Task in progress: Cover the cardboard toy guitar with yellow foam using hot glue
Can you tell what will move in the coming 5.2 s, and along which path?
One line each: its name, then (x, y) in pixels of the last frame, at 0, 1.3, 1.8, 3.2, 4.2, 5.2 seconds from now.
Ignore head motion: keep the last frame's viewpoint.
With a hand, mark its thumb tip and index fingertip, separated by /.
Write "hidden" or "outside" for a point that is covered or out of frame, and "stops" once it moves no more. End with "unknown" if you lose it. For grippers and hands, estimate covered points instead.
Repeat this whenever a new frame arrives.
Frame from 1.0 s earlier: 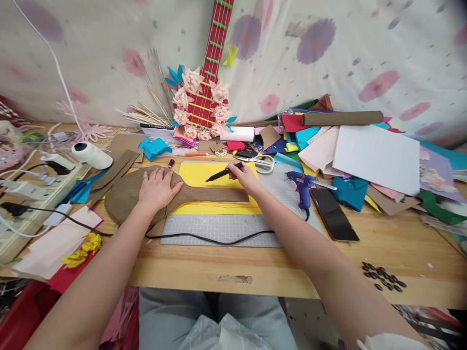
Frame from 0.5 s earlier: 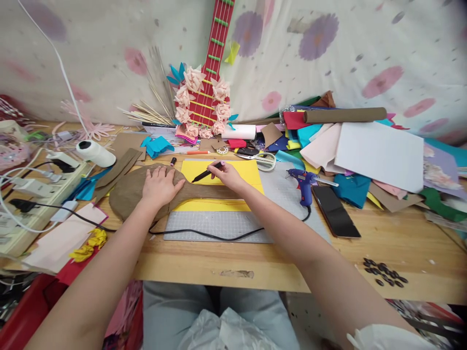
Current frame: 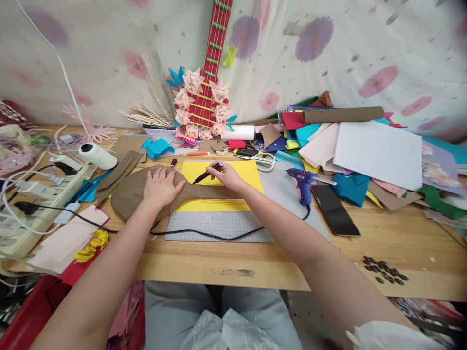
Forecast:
cardboard toy guitar with one yellow face: (161, 193) (161, 193) (161, 193) (159, 193) (142, 177) (145, 174)
black marker pen: (207, 174) (243, 173) (258, 172) (238, 181) (258, 152) (276, 168)
left hand: (183, 181)/(173, 170) (183, 181)/(173, 170) (183, 181)/(174, 171) (183, 179)/(172, 167) (177, 166)/(183, 155) (180, 162)/(181, 157)
right hand: (207, 168)/(208, 172) (242, 164)/(244, 171) (254, 163)/(259, 171) (233, 197)/(230, 181) (243, 167)/(245, 152) (257, 183)/(265, 171)

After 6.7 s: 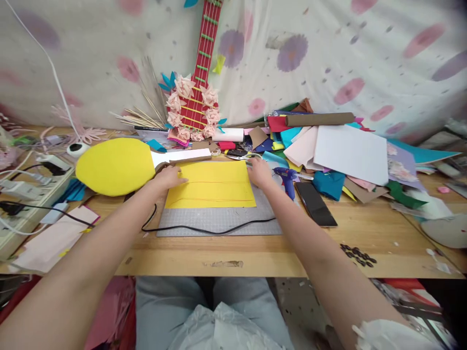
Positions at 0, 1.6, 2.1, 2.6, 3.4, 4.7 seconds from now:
yellow foam sheet: (210, 185) (190, 171) (177, 168) (190, 172) (194, 179) (200, 159)
white-handled scissors: (250, 157) hidden (261, 196) (252, 194) (257, 193) (238, 193)
left hand: (185, 180)/(179, 171) (163, 172)/(160, 164) (151, 172)/(149, 161) (164, 172)/(158, 162) (207, 187)/(206, 182) (214, 178)/(210, 179)

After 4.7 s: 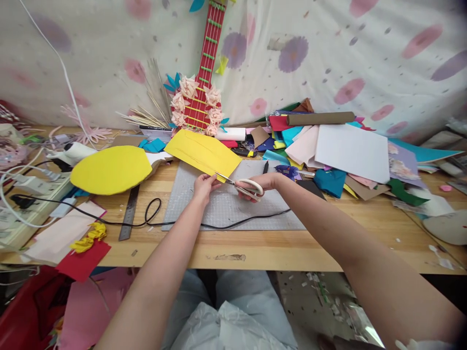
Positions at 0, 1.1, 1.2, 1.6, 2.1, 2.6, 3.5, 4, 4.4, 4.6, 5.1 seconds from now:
yellow foam sheet: (204, 155) (204, 155) (204, 155) (204, 155) (204, 155) (204, 156) (205, 158) (207, 162) stops

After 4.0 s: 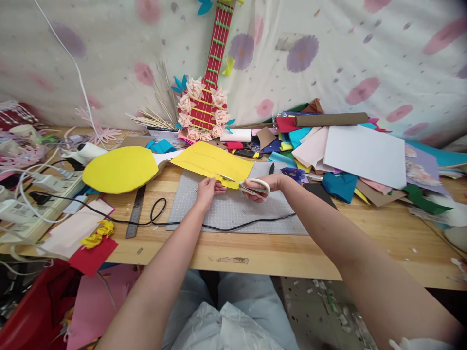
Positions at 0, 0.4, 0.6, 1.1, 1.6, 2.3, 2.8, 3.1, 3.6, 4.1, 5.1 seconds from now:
yellow foam sheet: (212, 163) (214, 164) (215, 163) (213, 164) (213, 164) (216, 164) (216, 165) (216, 165) (219, 166) stops

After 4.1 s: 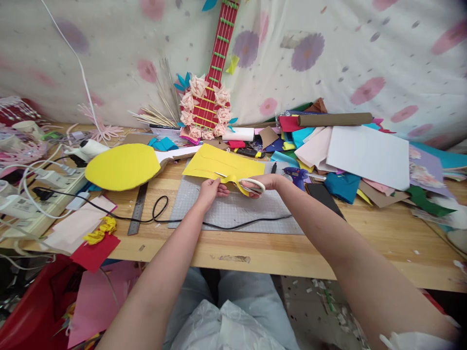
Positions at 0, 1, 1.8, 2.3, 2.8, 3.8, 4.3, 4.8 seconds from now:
white-handled scissors: (243, 183) (247, 182) (241, 181) (240, 181) (232, 180) (235, 178) (230, 177) (229, 176)
left hand: (220, 178)/(222, 183) (215, 176)/(219, 181) (220, 177)/(222, 183) (209, 176)/(212, 180) stops
right hand: (237, 187)/(248, 194) (245, 187)/(253, 191) (237, 185)/(248, 190) (238, 186)/(247, 189) (228, 185)/(240, 192) (233, 186)/(242, 187) (226, 184)/(239, 187) (226, 181)/(238, 183)

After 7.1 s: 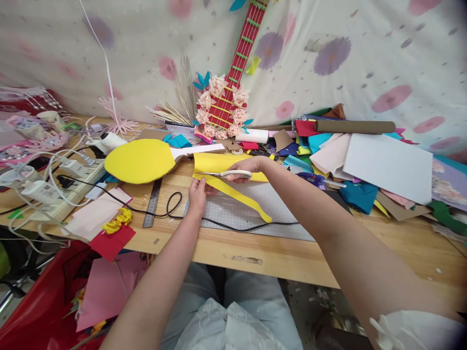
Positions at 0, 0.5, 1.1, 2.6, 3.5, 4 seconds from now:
yellow foam sheet: (225, 165) (223, 164) (224, 164) (232, 168) (187, 178) (186, 175)
white-handled scissors: (228, 174) (229, 173) (229, 171) (250, 180) (256, 178) (246, 189)
left hand: (206, 176)/(206, 181) (206, 176)/(206, 180) (207, 176)/(207, 180) (205, 171)/(201, 171) (213, 170)/(210, 169) (217, 168)/(217, 167)
right hand: (225, 181)/(235, 180) (225, 182)/(234, 180) (227, 180)/(233, 181) (249, 186)/(252, 189) (251, 175)/(251, 184) (239, 189)/(246, 200)

